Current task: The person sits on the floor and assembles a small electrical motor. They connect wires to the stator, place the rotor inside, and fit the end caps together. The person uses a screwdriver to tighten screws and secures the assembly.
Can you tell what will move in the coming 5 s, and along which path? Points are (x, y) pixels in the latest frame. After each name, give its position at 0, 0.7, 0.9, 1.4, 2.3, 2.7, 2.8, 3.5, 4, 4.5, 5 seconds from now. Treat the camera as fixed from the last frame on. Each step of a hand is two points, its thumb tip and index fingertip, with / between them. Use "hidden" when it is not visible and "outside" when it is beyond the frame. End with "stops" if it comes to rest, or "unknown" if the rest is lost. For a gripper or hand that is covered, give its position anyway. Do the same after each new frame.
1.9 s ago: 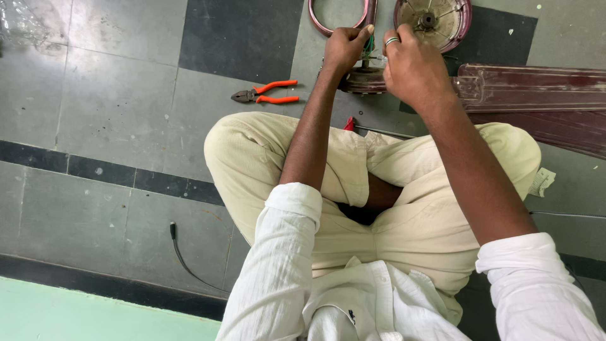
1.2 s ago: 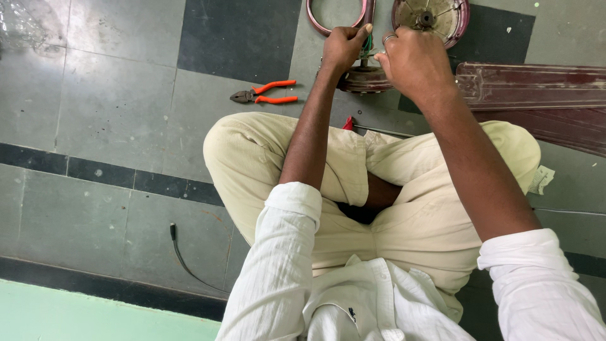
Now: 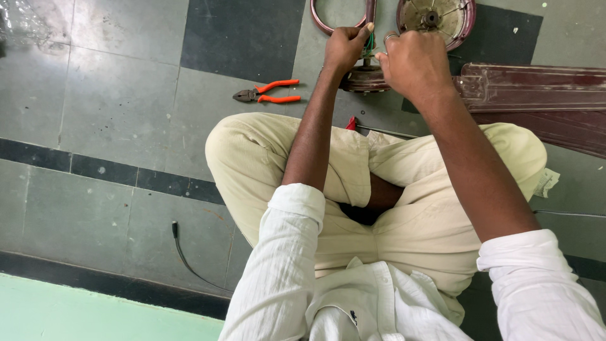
right hand: (378, 57)/(396, 54) (380, 57)/(400, 53) (389, 60)/(396, 42) (384, 62)/(400, 48) (391, 55)/(389, 54) (389, 61)/(392, 64) (378, 64)/(392, 64) (391, 69)/(403, 60) (400, 69)/(401, 75) (385, 64)/(397, 65) (388, 64)/(393, 59)

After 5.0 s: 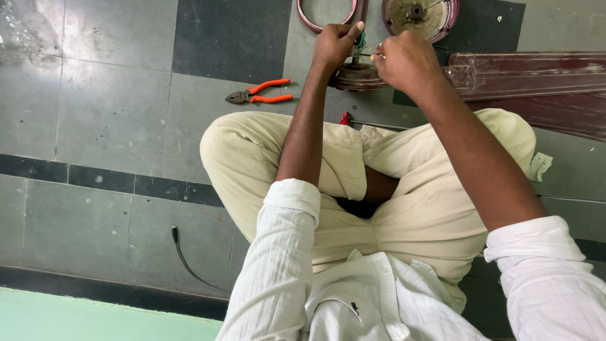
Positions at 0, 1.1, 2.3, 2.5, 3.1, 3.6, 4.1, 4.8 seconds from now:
maroon fan stator with shaft: (356, 75) (357, 75) (357, 74) (357, 74) (362, 81) (361, 86) (367, 79) (365, 81)
clear-handled tester screwdriver: (367, 55) (369, 55) (366, 54) (366, 55) (410, 55) (402, 50) (404, 51) (409, 56)
white cylindrical capacitor: hidden hidden hidden hidden hidden hidden (339, 46) (347, 77)
left hand: (362, 23)/(355, 41) (362, 25)/(353, 44) (360, 22)/(350, 43) (361, 23)/(351, 44) (369, 32)/(367, 42) (375, 48)/(373, 51) (344, 70)/(348, 48) (350, 53)/(347, 53)
right hand: (375, 59)/(380, 54) (376, 59)/(382, 55) (371, 57)/(385, 59) (373, 59)/(384, 59) (390, 66)/(407, 70) (378, 65)/(396, 61) (381, 68)/(397, 61) (391, 69)/(403, 70)

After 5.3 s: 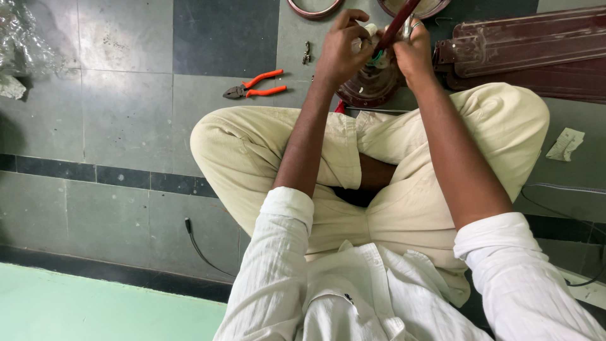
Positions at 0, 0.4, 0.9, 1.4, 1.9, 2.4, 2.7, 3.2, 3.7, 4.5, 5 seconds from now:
maroon fan stator with shaft: (369, 78) (368, 76) (372, 80) (364, 74) (361, 75) (360, 74) (360, 74) (367, 65) (370, 51) (379, 58) (343, 58)
clear-handled tester screwdriver: (409, 27) (404, 28) (399, 25) (391, 22) (381, 38) (382, 39) (381, 42) (413, 38) (418, 30) (417, 24) (352, 11)
white cylindrical capacitor: (365, 36) (373, 37) (372, 42) (371, 47) (368, 48) (367, 50) (367, 51) (369, 47) (368, 35) (363, 40) (328, 35)
left hand: (367, 47)/(365, 41) (363, 33)/(369, 22) (393, 33)/(389, 7) (358, 19)/(357, 14) (355, 15)/(353, 7) (356, 14)/(353, 7) (356, 15)/(353, 8) (352, 16)/(351, 3) (338, 12)/(336, 3) (310, 19)/(307, 15) (301, 34)/(292, 36)
right hand: (388, 36)/(389, 25) (384, 45)/(388, 24) (386, 47)/(385, 28) (371, 41)/(377, 20) (361, 68)/(371, 33) (362, 69)/(372, 36) (362, 72)/(371, 37) (400, 42)/(408, 46) (402, 42)/(406, 47) (397, 34)/(408, 40) (337, 18)/(343, 17)

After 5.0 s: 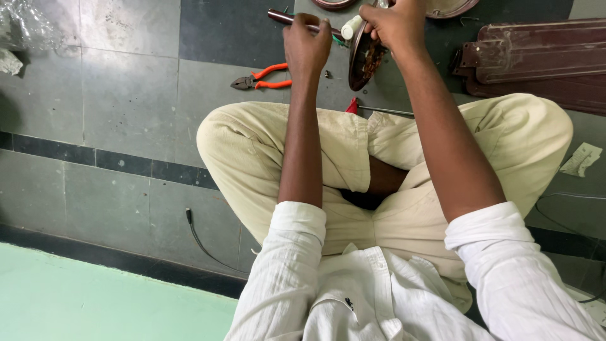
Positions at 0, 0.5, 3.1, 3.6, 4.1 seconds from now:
maroon fan stator with shaft: (365, 53) (372, 35) (379, 51) stops
clear-handled tester screwdriver: (383, 4) (446, 4) (413, 82) (427, 83) (427, 83)
pink metal rotor ring: (334, 3) (334, 3) hidden outside (468, 4)
left hand: (323, 24)/(313, 26) (369, 28)/(359, 5) outside unknown
right hand: (364, 10)/(371, 10) (429, 2)/(424, 14) (388, 45)/(395, 36) outside outside

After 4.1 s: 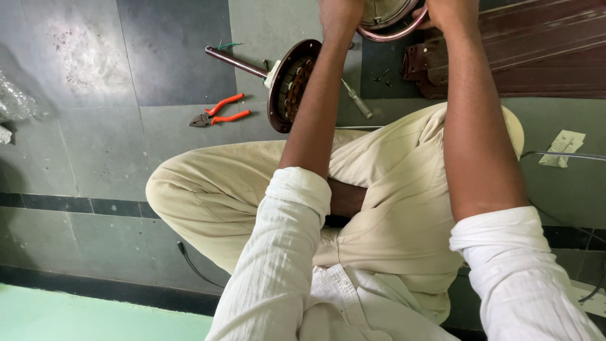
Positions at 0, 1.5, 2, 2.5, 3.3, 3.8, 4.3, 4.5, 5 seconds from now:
pink metal rotor ring: (390, 13) (379, 30) (379, 31) (376, 27) stops
left hand: outside (354, 34)/(337, 25) (353, 30)/(336, 22) (353, 41)/(336, 30) (350, 41)/(322, 19) (347, 34)/(334, 27) (351, 32)/(338, 35) stops

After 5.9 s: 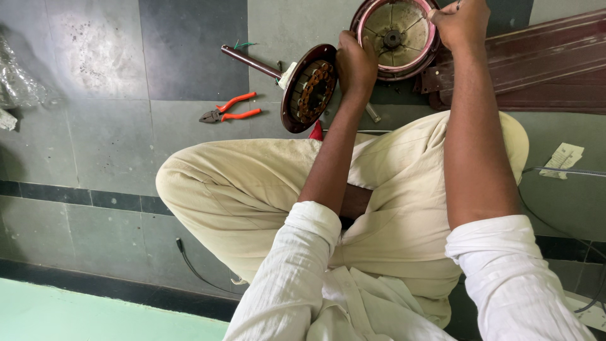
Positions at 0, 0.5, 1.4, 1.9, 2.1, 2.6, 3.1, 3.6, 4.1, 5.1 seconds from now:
maroon fan stator with shaft: (310, 88) (310, 88) (310, 88) (310, 88) (310, 88) (310, 88) (310, 88) (310, 88) (323, 83) (322, 78)
pink metal rotor ring: (397, 33) (398, 32) (394, 84) (375, 103) (373, 100) (381, 93) (384, 92) (386, 83) (392, 75) (358, 82)
round maroon motor end cap: (394, 38) (396, 36) (390, 101) (371, 112) (367, 111) (377, 103) (380, 101) (384, 96) (392, 88) (362, 88)
white cylindrical capacitor: (287, 76) (287, 76) (287, 76) (287, 76) (287, 76) (287, 76) (287, 76) (295, 69) (302, 63) hidden
left hand: (365, 38)/(356, 37) (372, 39)/(347, 24) (402, 129)/(341, 62) (390, 150)/(349, 62) (392, 147)/(342, 58) (393, 148)/(339, 60) (393, 148)/(338, 61) (340, 89)/(285, 36) (308, 69)/(306, 60) (305, 60)/(308, 61)
right hand: (431, 12)/(439, 17) (433, 18)/(444, 17) (469, 82)/(411, 42) (455, 93)/(380, 57) (452, 94)/(372, 60) (467, 93)/(405, 48) (458, 88)/(398, 49) (459, 87)/(410, 48) (454, 84)/(417, 49) (395, 80)/(367, 55)

